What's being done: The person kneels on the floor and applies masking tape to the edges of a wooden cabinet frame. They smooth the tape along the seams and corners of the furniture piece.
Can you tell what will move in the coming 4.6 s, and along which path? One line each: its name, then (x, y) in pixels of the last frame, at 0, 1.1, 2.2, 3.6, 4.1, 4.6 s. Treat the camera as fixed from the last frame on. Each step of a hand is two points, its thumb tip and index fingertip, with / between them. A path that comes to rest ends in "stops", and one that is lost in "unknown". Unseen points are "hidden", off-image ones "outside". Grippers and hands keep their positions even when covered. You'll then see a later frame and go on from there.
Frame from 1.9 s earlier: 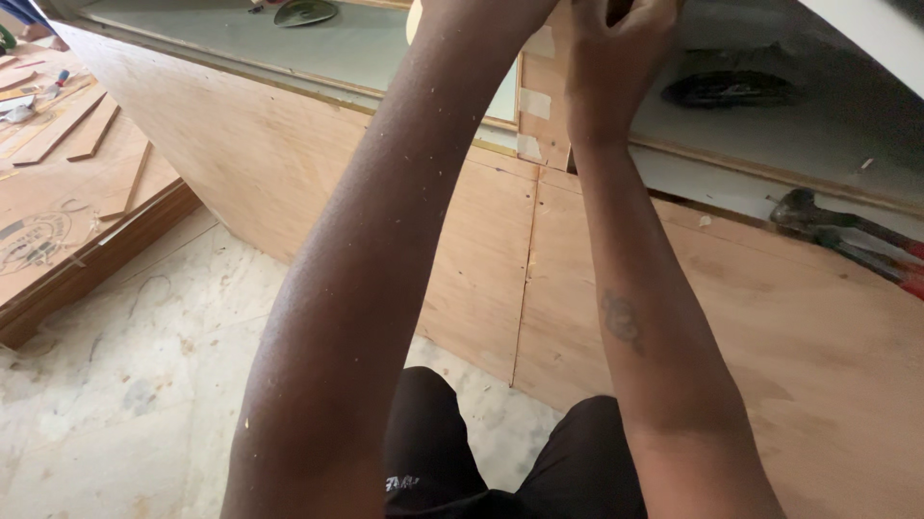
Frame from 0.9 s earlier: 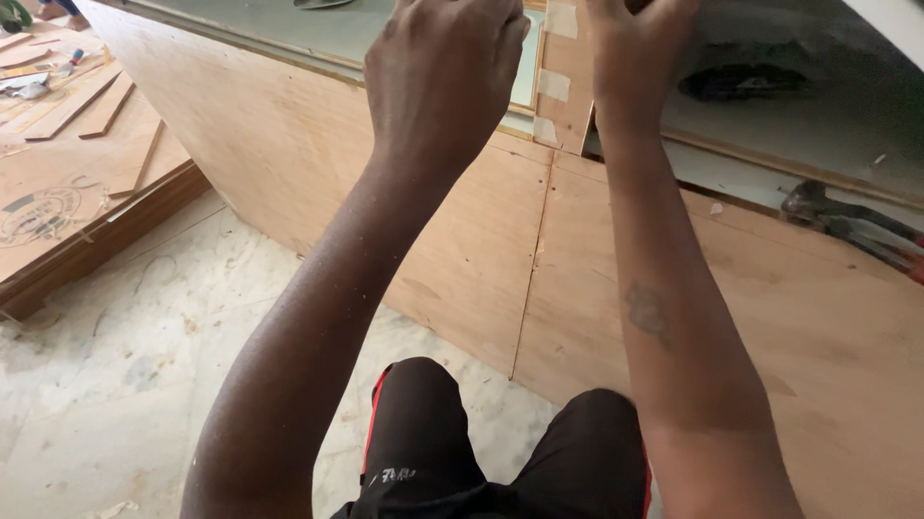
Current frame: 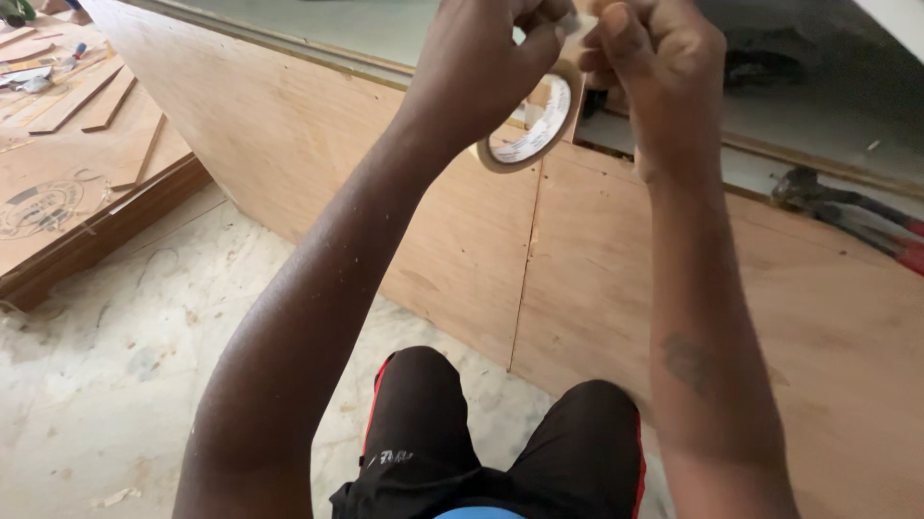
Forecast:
roll of masking tape: (528, 117) (498, 36) hidden hidden hidden (463, 103)
left hand: (561, 27)/(551, 22) (526, 32)/(503, 29) (513, 29)/(505, 41) unknown
right hand: (616, 23)/(609, 32) (613, 8)/(608, 22) (578, 15)/(586, 40) (598, 20)/(592, 53) (601, 22)/(625, 21) (598, 23)/(630, 22)

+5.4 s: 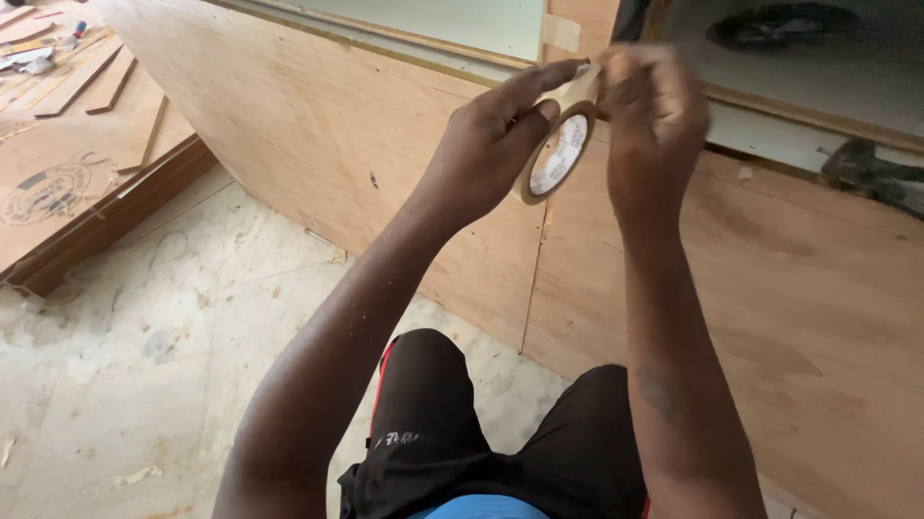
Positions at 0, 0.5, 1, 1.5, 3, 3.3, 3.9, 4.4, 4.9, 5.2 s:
roll of masking tape: (557, 148) (531, 144) (518, 95) (422, 74) (431, 85) (430, 87) hidden hidden hidden hidden
left hand: (556, 106)/(571, 62) (547, 162)/(539, 99) (540, 108)/(534, 77) (533, 53)/(525, 58) (530, 51)/(533, 55) (527, 49)/(531, 52) (537, 51)/(535, 44) (553, 49)/(540, 43) (564, 51)/(541, 45) (570, 52)/(546, 49)
right hand: (619, 71)/(606, 71) (546, 116)/(558, 102) (587, 65)/(592, 72) (591, 23)/(577, 25) (584, 48)/(591, 51) unknown

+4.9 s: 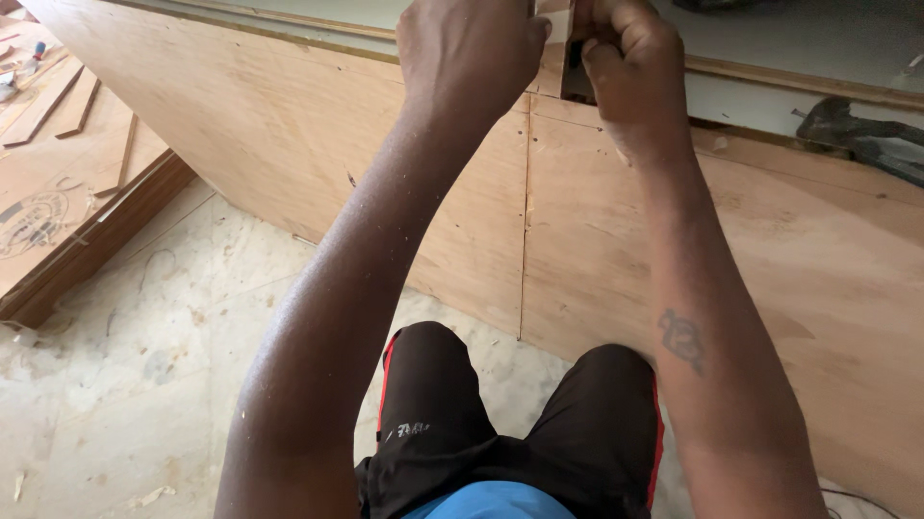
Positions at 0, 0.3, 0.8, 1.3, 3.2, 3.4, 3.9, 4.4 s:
roll of masking tape: hidden hidden hidden (460, 74) (431, 104) (420, 106) (393, 111) (367, 116)
left hand: (540, 28)/(515, 23) (547, 29)/(521, 26) (543, 22)/(527, 26) (548, 46)/(545, 50) (454, 96)/(442, 90) (490, 81)/(474, 81) (497, 84)/(472, 76) (490, 79)/(473, 67)
right hand: (591, 43)/(564, 24) (572, 15)/(586, 35) (574, 12)/(604, 25) (570, 24)/(610, 13) (602, 44)/(621, 43) (494, 132)/(551, 82) (544, 72)/(541, 55) (571, 42)/(564, 40)

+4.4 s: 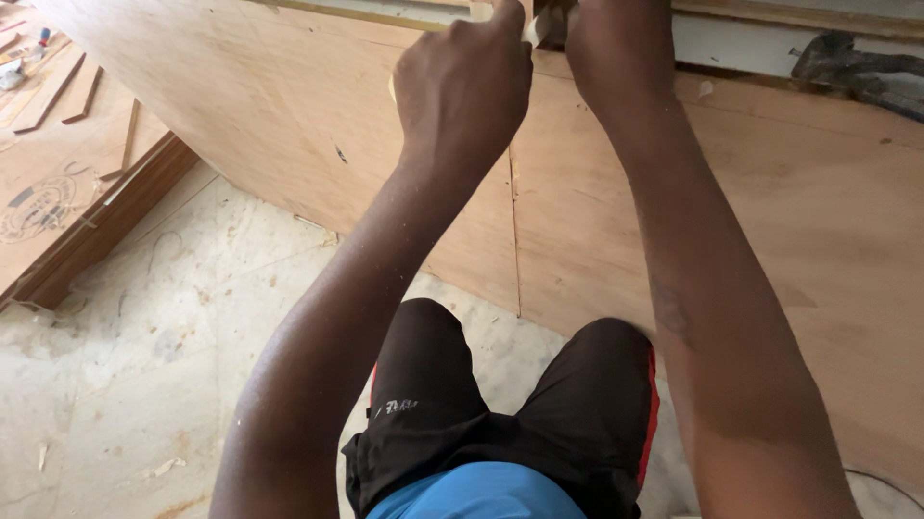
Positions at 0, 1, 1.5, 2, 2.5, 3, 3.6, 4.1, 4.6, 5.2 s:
roll of masking tape: (396, 89) (399, 75) (410, 80) (421, 85) (430, 89) (470, 121) (486, 127) hidden hidden (453, 200)
left hand: (519, 46)/(502, 35) (518, 48)/(502, 48) (522, 46)/(503, 49) (526, 46)/(505, 49) (553, 44)/(526, 43) (559, 62)/(559, 65) (576, 88)/(567, 91) (562, 63)/(553, 68) (507, 150)/(495, 155) (457, 131)/(448, 129)
right hand: (596, 8)/(588, 7) (599, 1)/outside (614, 4)/(603, 2) outside/(611, 1) (599, 43)/(613, 35) (599, 56)/(640, 56) (607, 60)/(647, 64) (601, 64)/(642, 66) (585, 66)/(644, 60) (623, 71)/(648, 75)

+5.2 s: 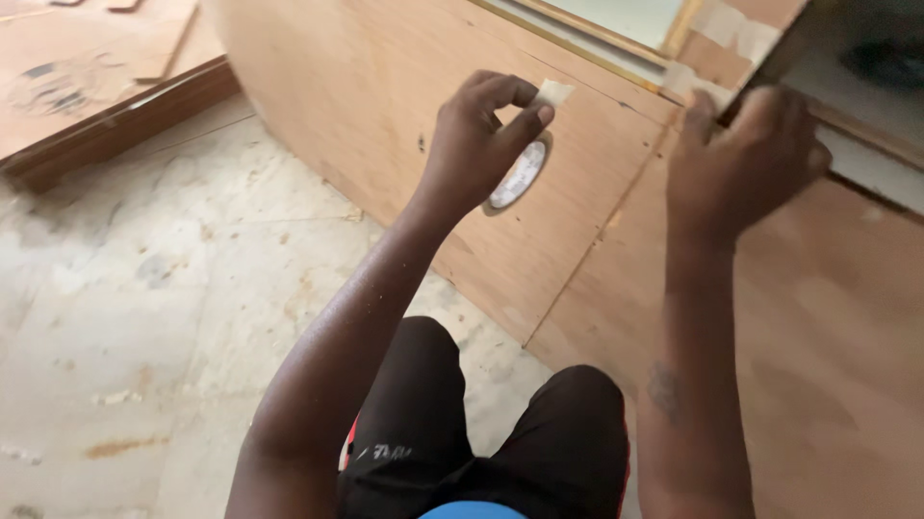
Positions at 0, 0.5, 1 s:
roll of masking tape: (515, 173) (378, 197) hidden
left hand: (546, 106)/(535, 102) (387, 164)/(383, 148) (186, 87)/(187, 69)
right hand: (712, 105)/(736, 116) (392, 149)/(403, 131) (182, 54)/(190, 49)

